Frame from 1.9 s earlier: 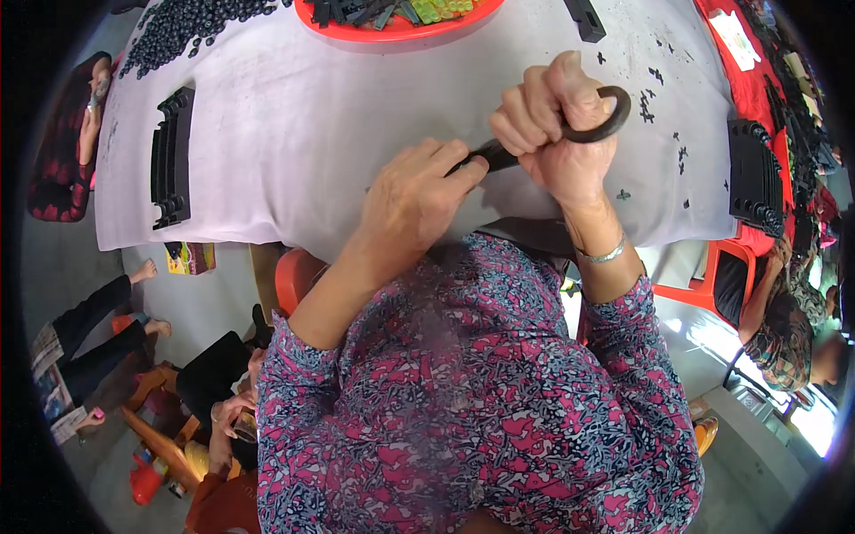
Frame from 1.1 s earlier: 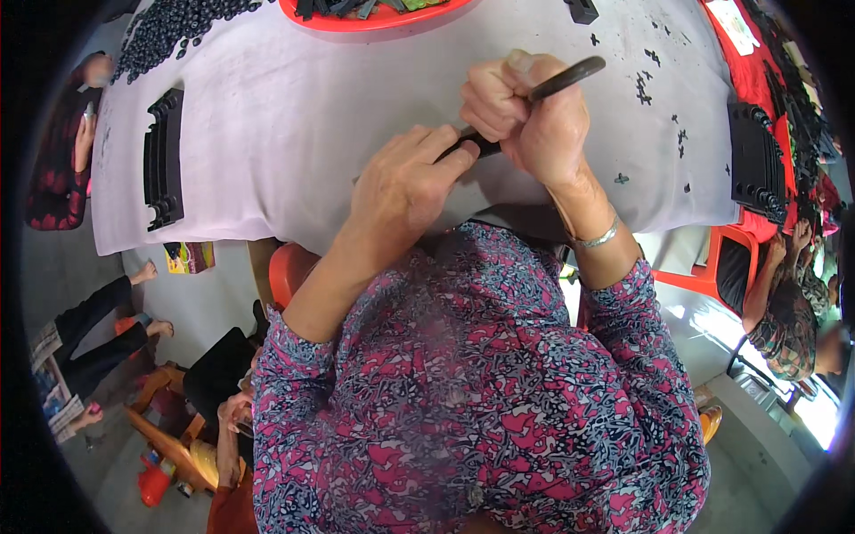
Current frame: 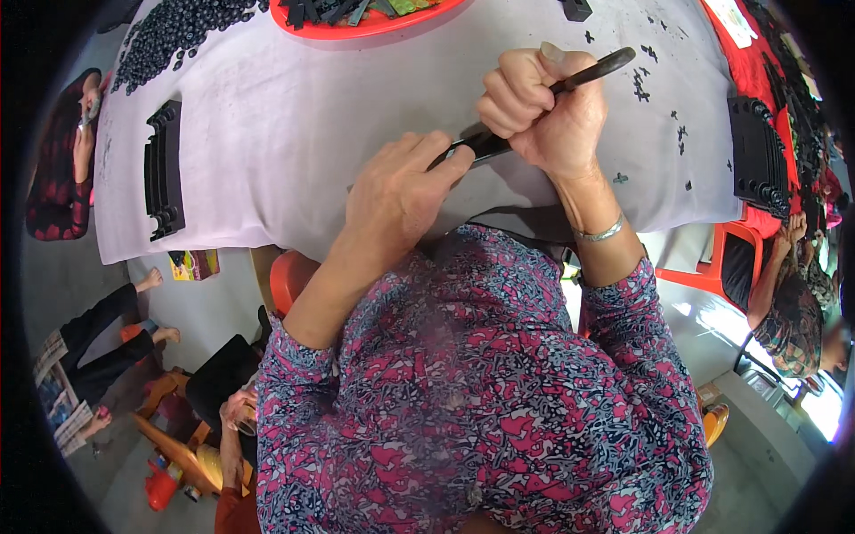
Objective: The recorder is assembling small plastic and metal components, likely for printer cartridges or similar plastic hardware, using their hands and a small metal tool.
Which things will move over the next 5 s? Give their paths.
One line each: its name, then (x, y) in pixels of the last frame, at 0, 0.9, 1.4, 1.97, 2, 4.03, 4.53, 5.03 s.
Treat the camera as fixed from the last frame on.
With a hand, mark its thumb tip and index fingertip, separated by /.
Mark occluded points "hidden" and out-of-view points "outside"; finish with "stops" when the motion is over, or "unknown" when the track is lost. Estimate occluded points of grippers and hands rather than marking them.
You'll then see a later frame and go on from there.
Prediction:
metal rod tool with loop handle: (545, 95) (549, 99) (560, 101) (632, 103) (632, 101) hidden (562, 105) (559, 99)
long black plastic housing: (452, 155) (461, 158) (462, 160) (425, 162) (423, 160) (445, 148) stops
left hand: (447, 172)/(459, 157) (448, 170)/(462, 151) (446, 170)/(457, 151) (415, 163)/(443, 133) (411, 161)/(443, 135) (451, 180)/(458, 156) (448, 177)/(459, 155) (445, 175)/(458, 157)
right hand: (561, 35)/(552, 99) (573, 45)/(550, 98) (584, 49)/(557, 105) (680, 63)/(646, 102) (683, 65)/(649, 103) unknown

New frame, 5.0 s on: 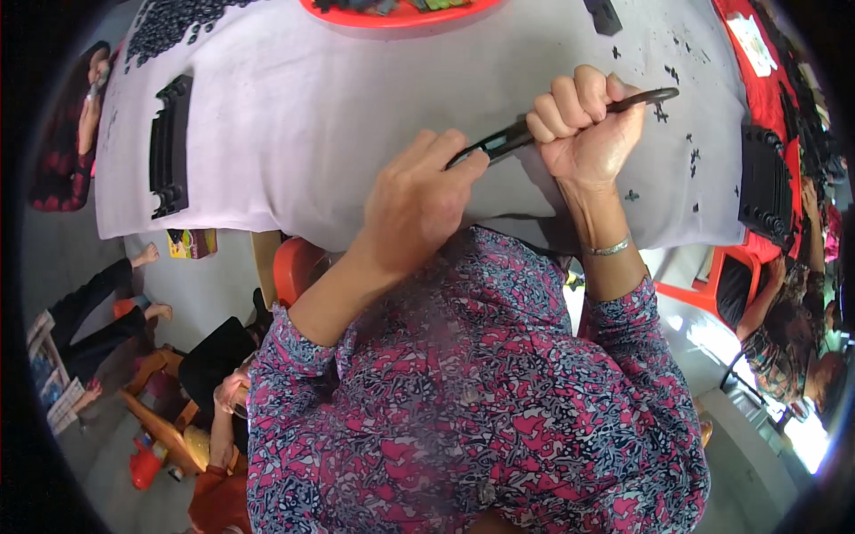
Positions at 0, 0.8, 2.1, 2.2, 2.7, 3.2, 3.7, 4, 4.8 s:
metal rod tool with loop handle: (588, 113) (572, 91) (558, 98) (559, 98) (563, 87) stops
long black plastic housing: (474, 152) (490, 147) (204, 130) (195, 127) (195, 137) (191, 144) stops
long black plastic housing: (601, 13) (601, 13) (601, 13) (601, 13) outside outside (462, 48) (448, 141) (464, 153)
left hand: (464, 175)/(481, 158) (477, 164)/(478, 141) (222, 144)/(194, 139) (212, 147)/(185, 143) (201, 155)/(170, 144) (321, 128)/(310, 100) (406, 117)/(385, 34) (410, 155)/(430, 100) (451, 172)/(449, 132)
right hand: (621, 71)/(601, 116) (564, 41)/(582, 68) (559, 55)/(565, 66) (559, 58)/(561, 66) (605, 32)/(630, 29) (632, 14)/(622, 28) (561, 94)/(522, 136) (546, 133)/(517, 186) outside

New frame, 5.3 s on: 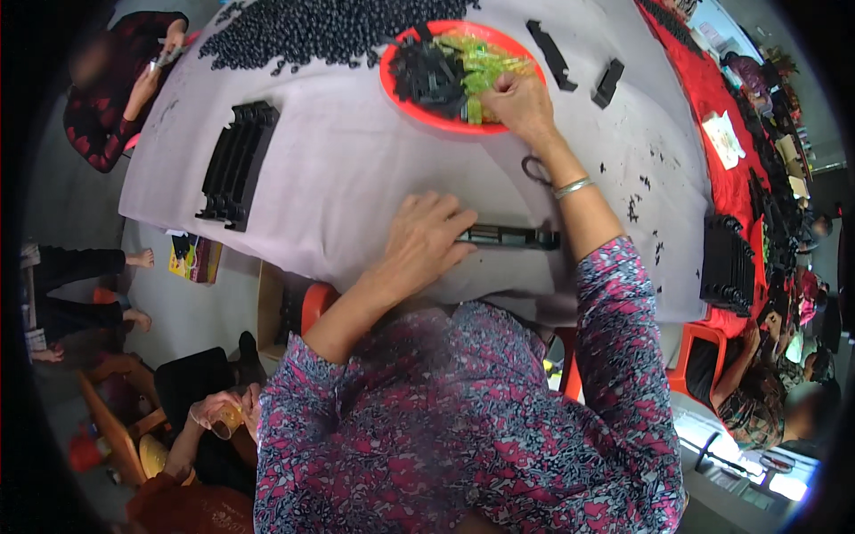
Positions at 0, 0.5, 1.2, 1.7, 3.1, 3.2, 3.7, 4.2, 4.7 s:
metal rod tool with loop handle: (548, 183) (548, 183) (548, 183) (548, 183) (562, 196) (561, 195) (563, 188) (595, 219) (546, 212)
small translucent green vial: (484, 97) (497, 229) (480, 234) hidden (484, 232) stops
left hand: (468, 250)/(472, 216) (470, 252)/(469, 220) (475, 253)/(470, 226) (478, 236)/(477, 226) (464, 253)/(462, 219) (464, 254)/(463, 220) (471, 256)/(467, 227) (477, 253)/(472, 227) (477, 253)/(472, 226)
right hand: (487, 98)/(494, 101) (512, 232)/(513, 225) (494, 234)/(499, 232) (492, 233)/(494, 229) (539, 177)/(557, 164) (530, 174)/(549, 159) (552, 161)/(553, 154) (687, 200)/(612, 217) (585, 154)/(560, 212)

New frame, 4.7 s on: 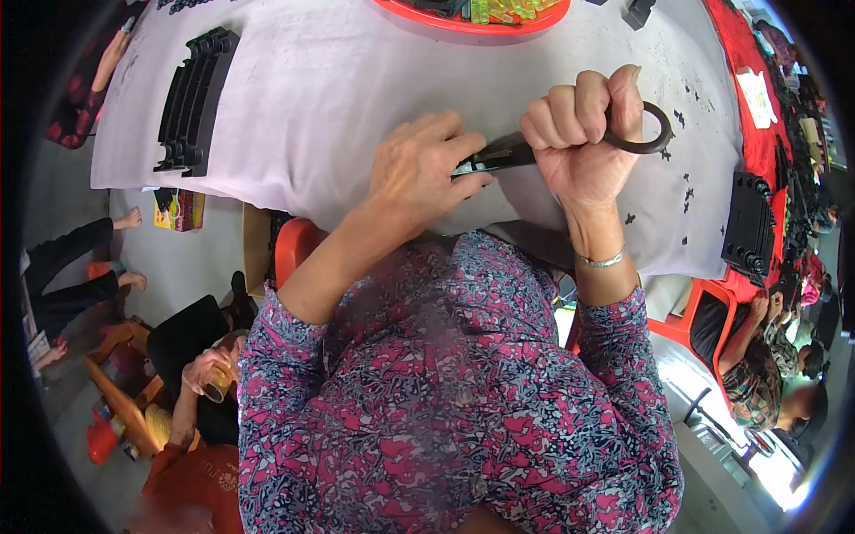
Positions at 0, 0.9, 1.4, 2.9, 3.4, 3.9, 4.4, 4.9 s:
metal rod tool with loop handle: (581, 133) (594, 136) (592, 142) (592, 122) (594, 120) (616, 114) (610, 115) (606, 114)
long black plastic housing: (486, 160) (488, 157) (486, 158) (518, 149) (518, 151) (491, 160) stops
left hand: (484, 176)/(479, 143) (484, 177)/(477, 145) (483, 174)/(477, 145) (532, 148)/(538, 142) (525, 149)/(536, 138) (462, 181)/(475, 142) (469, 171)/(489, 139) (469, 178)/(491, 133)
right hand: (636, 68)/(598, 136) (645, 81)/(616, 142) (633, 82)/(609, 140) (611, 51)/(593, 118) (612, 50)/(589, 113) (618, 68)/(607, 79) (592, 61)/(601, 55) (459, 6)/outside

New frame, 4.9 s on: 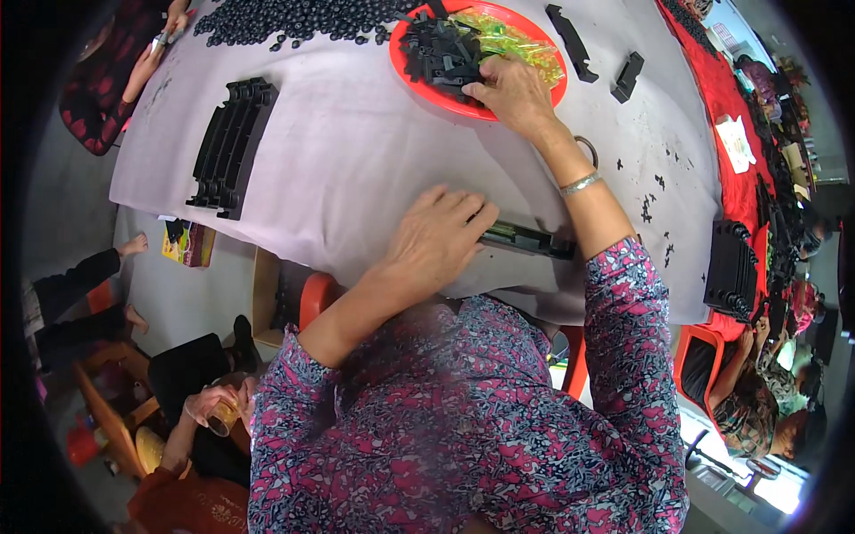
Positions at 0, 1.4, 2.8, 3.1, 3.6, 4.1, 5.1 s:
small flat black strip: hidden (496, 158) (499, 232) stops
left hand: (474, 247)/(495, 209) (473, 179)/(475, 156) (477, 256)/(477, 229) (478, 256)/(478, 224) (468, 259)/(472, 232) (472, 261)/(484, 233) (464, 258)/(490, 239)
right hand: (470, 88)/(488, 77) (517, 140)/(516, 138) (521, 232)/(523, 229) (520, 231)/(524, 228) (522, 228)/(534, 223) (523, 224)/(535, 216) (528, 222)/(536, 219)

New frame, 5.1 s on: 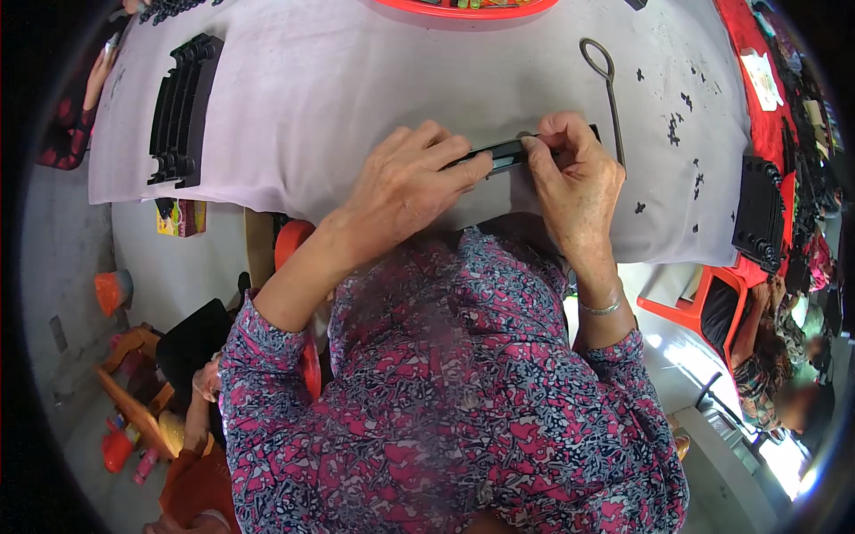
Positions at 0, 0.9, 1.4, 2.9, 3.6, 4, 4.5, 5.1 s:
metal rod tool with loop handle: (612, 99) (612, 99) (612, 99) (671, 118) (620, 143) (615, 148) (630, 151) (583, 167)
long black plastic housing: (497, 159) (501, 156) (504, 156) (514, 152) (506, 154) stops
left hand: (457, 185)/(486, 160) (466, 186)/(497, 159) (475, 182)/(504, 156) (488, 176)/(513, 154) (493, 177)/(519, 153) (496, 174)/(520, 150) (489, 174)/(521, 151) (489, 174)/(515, 148)
right hand: (533, 139)/(544, 134) (550, 134)/(550, 126) (538, 146)/(534, 130) (746, 67)/(684, 73) (668, 75)/(628, 140) (640, 75)/(606, 142) (665, 72)/(622, 148) (584, 83)/(582, 135)

